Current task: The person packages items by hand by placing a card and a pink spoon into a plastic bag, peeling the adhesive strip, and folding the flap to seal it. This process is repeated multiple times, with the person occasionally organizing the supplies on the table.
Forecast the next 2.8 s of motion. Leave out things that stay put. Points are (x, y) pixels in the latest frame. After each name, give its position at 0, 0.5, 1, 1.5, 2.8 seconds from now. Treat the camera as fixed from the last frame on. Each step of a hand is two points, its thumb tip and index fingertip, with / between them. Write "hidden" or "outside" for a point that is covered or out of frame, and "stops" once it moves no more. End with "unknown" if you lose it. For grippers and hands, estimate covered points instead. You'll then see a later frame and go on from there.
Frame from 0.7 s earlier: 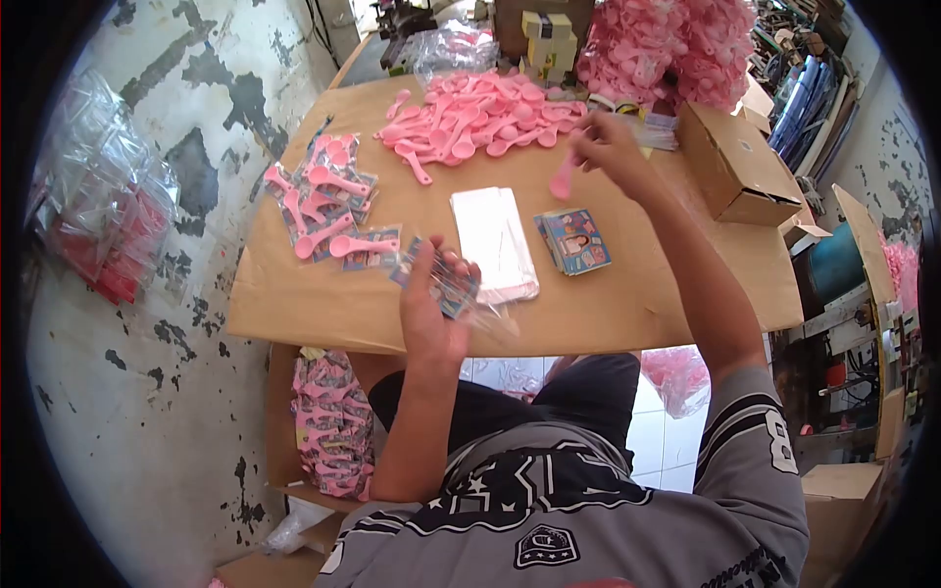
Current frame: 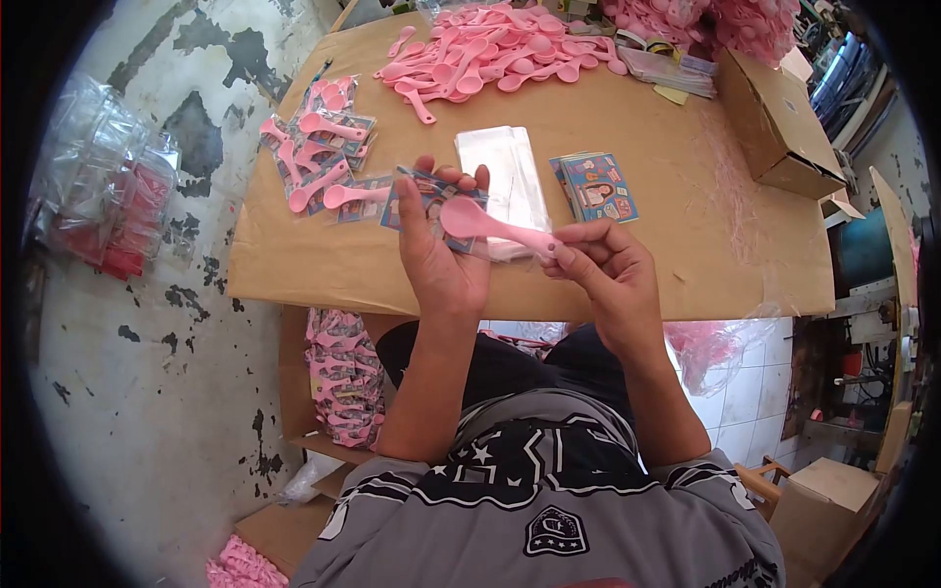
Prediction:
pink plastic spoon: (497, 229) (496, 227) (515, 240) (535, 233) (554, 172)
clear plastic bag with printed card: (445, 215) (506, 243) (528, 262) (534, 230) (556, 172)
left hand: (395, 184)/(427, 161) (481, 200)/(515, 181) (515, 205)/(554, 186) (529, 203)/(531, 162) (545, 142)/(551, 129)
right hand: (565, 248)/(565, 241) (557, 279)/(587, 230) (577, 269)/(545, 257) (549, 216)/(565, 155) (590, 143)/(581, 137)

